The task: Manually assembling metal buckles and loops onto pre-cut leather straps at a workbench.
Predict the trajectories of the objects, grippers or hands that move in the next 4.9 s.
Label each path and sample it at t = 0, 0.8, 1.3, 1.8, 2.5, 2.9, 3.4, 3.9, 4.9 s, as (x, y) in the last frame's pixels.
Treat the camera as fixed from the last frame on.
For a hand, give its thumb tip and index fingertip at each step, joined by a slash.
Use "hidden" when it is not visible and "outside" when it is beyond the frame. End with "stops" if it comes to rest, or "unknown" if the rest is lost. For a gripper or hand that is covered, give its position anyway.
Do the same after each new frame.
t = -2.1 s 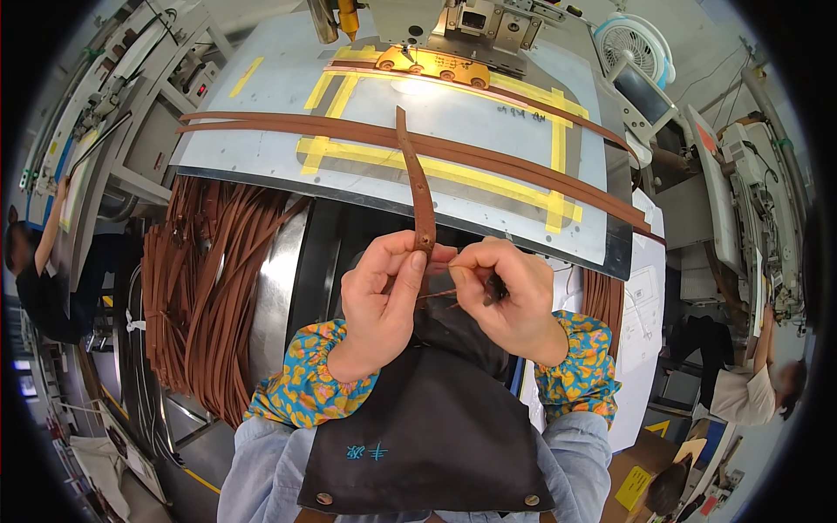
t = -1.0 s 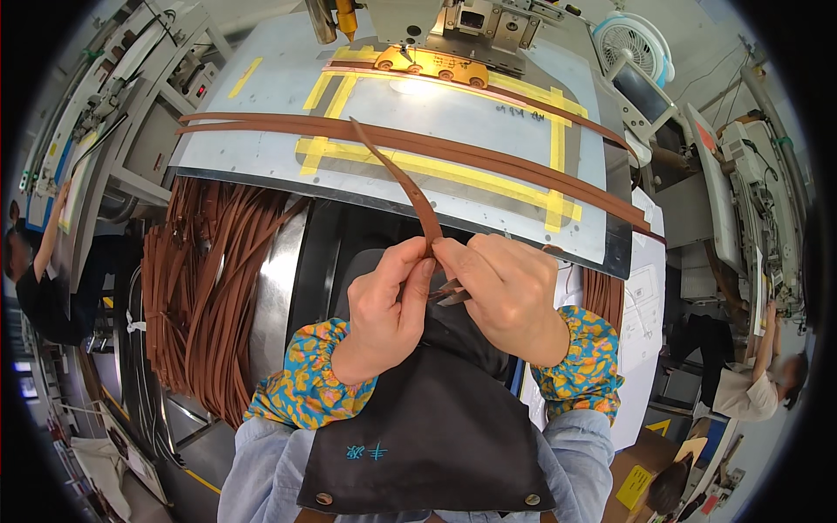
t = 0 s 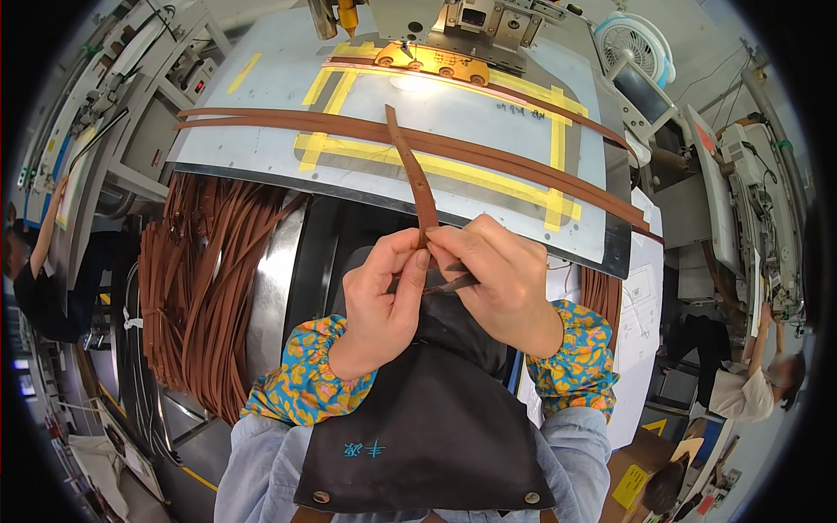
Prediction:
short brown leather strap with holes: (420, 190) (415, 193) (419, 195) (419, 195) (415, 194) (395, 197) (347, 176) (340, 178) (327, 186)
black thread snips: (458, 281) (477, 243) (454, 248) (471, 246) (509, 291) (447, 299) (464, 304) (460, 299) (443, 243)
left hand: (421, 253)/(425, 233) (414, 251)/(425, 232) (421, 257)/(429, 238) (418, 258)/(429, 239) (417, 254)/(425, 230) (407, 244)/(410, 234) (378, 215)/(390, 184) (364, 213)/(386, 187) (375, 222)/(398, 233)
right hand: (443, 251)/(442, 233) (449, 244)/(464, 223) (443, 255)/(462, 244) (453, 260)/(476, 243) (468, 273)/(472, 282) (419, 303)/(409, 307) (439, 305)/(428, 290) (441, 295)/(430, 280) (406, 240)/(408, 229)

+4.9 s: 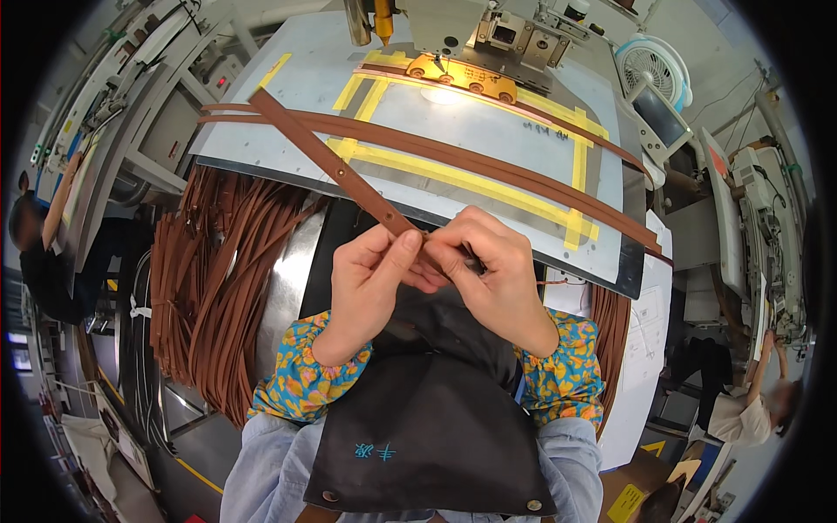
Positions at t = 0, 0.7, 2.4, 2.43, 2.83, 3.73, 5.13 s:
short brown leather strap with holes: (362, 194) (384, 213) (419, 197) (421, 197) (402, 213) (372, 205) (376, 213)
black thread snips: (472, 258) (491, 251) (483, 263) (483, 263) (477, 246) (442, 256) (484, 264)
left hand: (408, 233)/(428, 245) (398, 227)/(426, 245) (434, 262)/(424, 231) (433, 260)/(425, 232) (411, 245)/(417, 234) (402, 251)/(407, 243) (375, 233)/(399, 252)
right hand: (437, 253)/(440, 242) (455, 240)/(450, 241) (437, 242)/(454, 236) (437, 244)/(454, 236) (444, 261)/(474, 221) (435, 267)/(445, 242) (438, 268)/(438, 253)

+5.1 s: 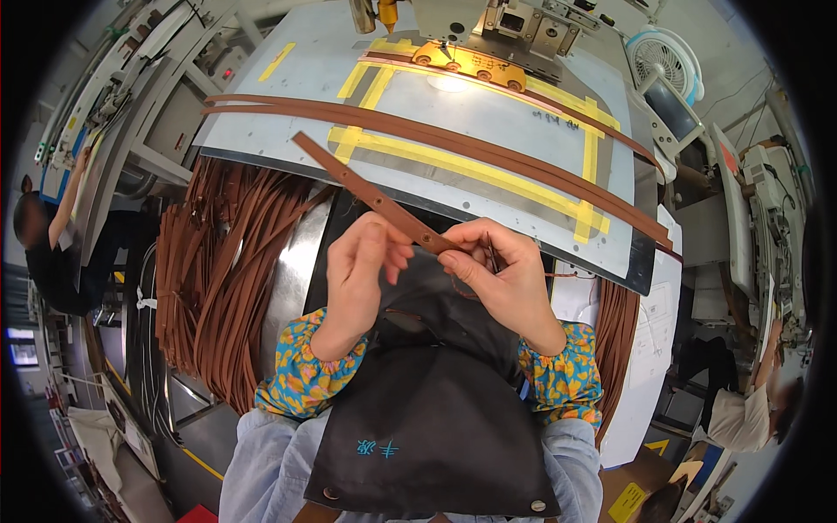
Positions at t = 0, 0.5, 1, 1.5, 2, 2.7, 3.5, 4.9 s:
short brown leather strap with holes: (379, 201) (359, 208) (356, 214) (352, 222) (367, 216) (365, 215) (356, 215) (344, 208)
black thread snips: (490, 255) (481, 245) (499, 250) (456, 289) (502, 244) (462, 256) (512, 263) (466, 252)
left hand: (378, 223)/(403, 242) (418, 236)/(430, 249) (410, 233)/(427, 248) (424, 243)/(431, 248) (411, 235)/(428, 248) (414, 237)/(431, 251) (399, 228)/(418, 245) (387, 219)/(406, 235)
right hand: (443, 259)/(443, 244) (441, 252)/(441, 249) (454, 248)/(451, 241) (460, 263)/(457, 252) (460, 246)/(466, 238) (450, 269)/(468, 247) (492, 279)/(507, 245) (443, 268)/(459, 229)

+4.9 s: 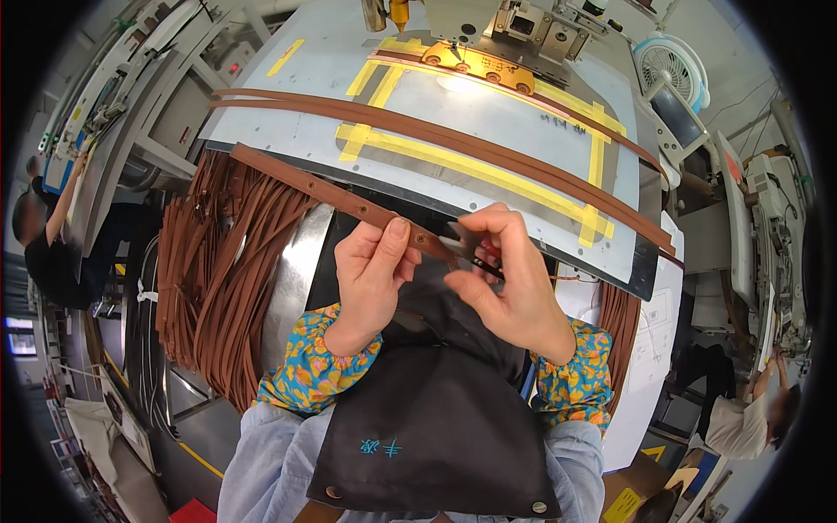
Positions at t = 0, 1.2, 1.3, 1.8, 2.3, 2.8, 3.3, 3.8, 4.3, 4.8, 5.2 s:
short brown leather strap with holes: (353, 205) (356, 233) (344, 252) (349, 256) (349, 252) (353, 264) (357, 259) (353, 239) (354, 254) stops
black thread snips: (473, 252) (460, 297) (454, 304) (463, 314) (478, 293) (465, 303) (462, 306) (499, 326) (456, 295) (517, 275) (479, 282)
left hand: (395, 218)/(413, 234) (407, 245)/(419, 249) (407, 249)/(420, 253) (402, 244)/(426, 254) (398, 240)/(423, 249) (407, 250)/(433, 251) (407, 246)/(435, 253) (361, 226)/(417, 239) (400, 244)/(427, 247) (393, 239)/(414, 245) (404, 243)/(424, 249)
right hand: (450, 268)/(467, 229) (453, 262)/(459, 256) (457, 265)/(458, 260) (452, 288)/(445, 266) (452, 275)/(458, 268) (454, 272)/(454, 256) (468, 264)/(471, 253) (464, 320)/(468, 317) (452, 271)/(450, 249) (473, 260)/(479, 236) (458, 263)/(455, 248)

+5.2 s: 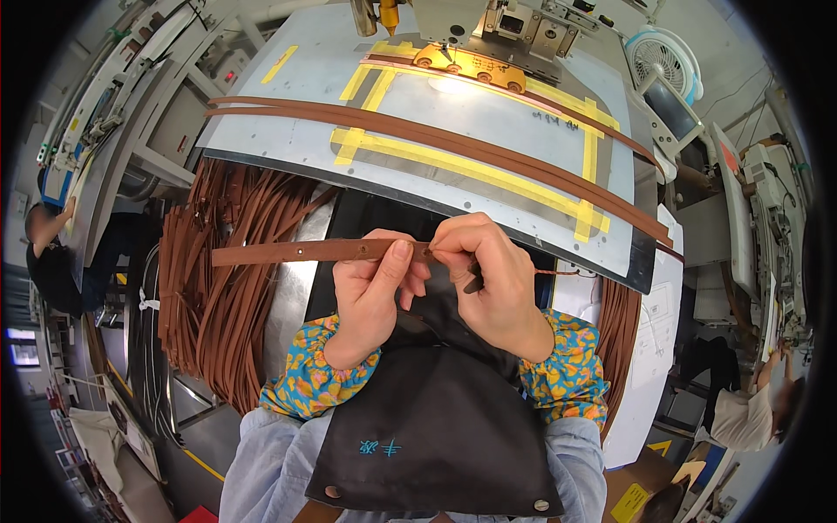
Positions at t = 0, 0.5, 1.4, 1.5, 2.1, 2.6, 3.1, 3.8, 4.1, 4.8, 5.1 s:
short brown leather strap with holes: (347, 250) (351, 245) (339, 254) (339, 263) (337, 238) (342, 237) (343, 242) (330, 229) (345, 217) stops
black thread snips: (473, 278) (468, 261) (451, 282) (439, 283) (535, 242) (477, 255) (483, 258) (458, 271) (459, 258) stops
left hand: (398, 242)/(418, 248) (405, 236)/(421, 246) (405, 240)/(415, 246) (411, 245)/(418, 247) (384, 230)/(401, 246) (397, 237)/(413, 253) (399, 232)/(414, 250) (377, 216)/(388, 219) (381, 216)/(394, 240) (393, 219)/(409, 244) (392, 220)/(408, 248)
right hand: (453, 261)/(448, 245) (437, 235)/(445, 239) (440, 263)/(439, 248) (444, 269)/(440, 251) (497, 218)/(506, 209) (433, 258)/(436, 249) (458, 233)/(460, 243) (435, 256)/(431, 237) (430, 251)/(419, 252) (427, 264)/(433, 264) (429, 267)/(431, 265)

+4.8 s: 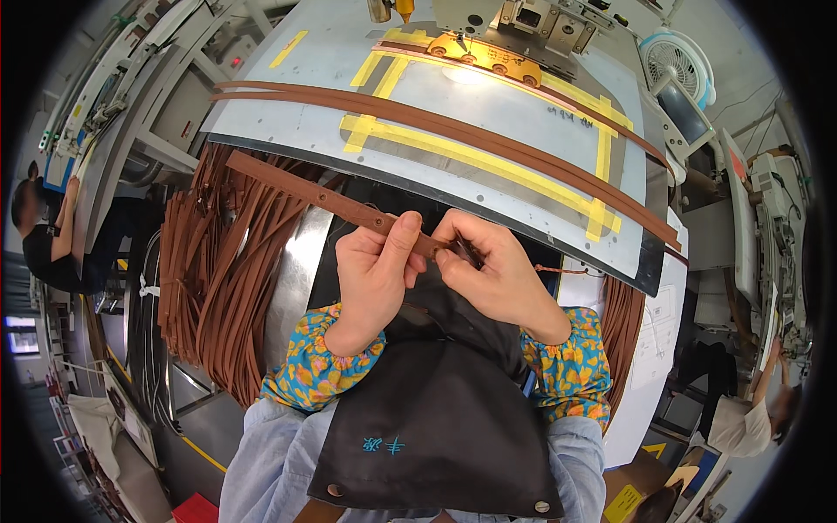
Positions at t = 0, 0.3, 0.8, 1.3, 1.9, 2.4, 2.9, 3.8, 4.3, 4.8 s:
short brown leather strap with holes: (356, 212) (356, 212) (359, 211) (347, 215) (342, 220) (346, 205) (338, 210) (340, 208) (336, 213) (333, 234)
black thread snips: (467, 250) (467, 251) (487, 250) (473, 310) (465, 311) (480, 310) (479, 265) (475, 272) (456, 249) (450, 247)
left hand: (406, 211)/(421, 237) (405, 212)/(420, 241) (412, 219)/(420, 235) (412, 222)/(425, 240) (422, 228)/(429, 240) (392, 202)/(403, 226) (398, 215)/(415, 230) (397, 212)/(410, 226) (399, 218)/(413, 229) (405, 229)/(418, 241)
right hand: (439, 258)/(446, 259) (442, 261)/(443, 260) (440, 262)/(442, 237) (453, 275)/(446, 253) (459, 276)/(458, 247) (452, 287)/(455, 273) (442, 253)/(449, 235) (430, 273)/(448, 249) (449, 270)/(460, 229) (450, 255)/(462, 220)

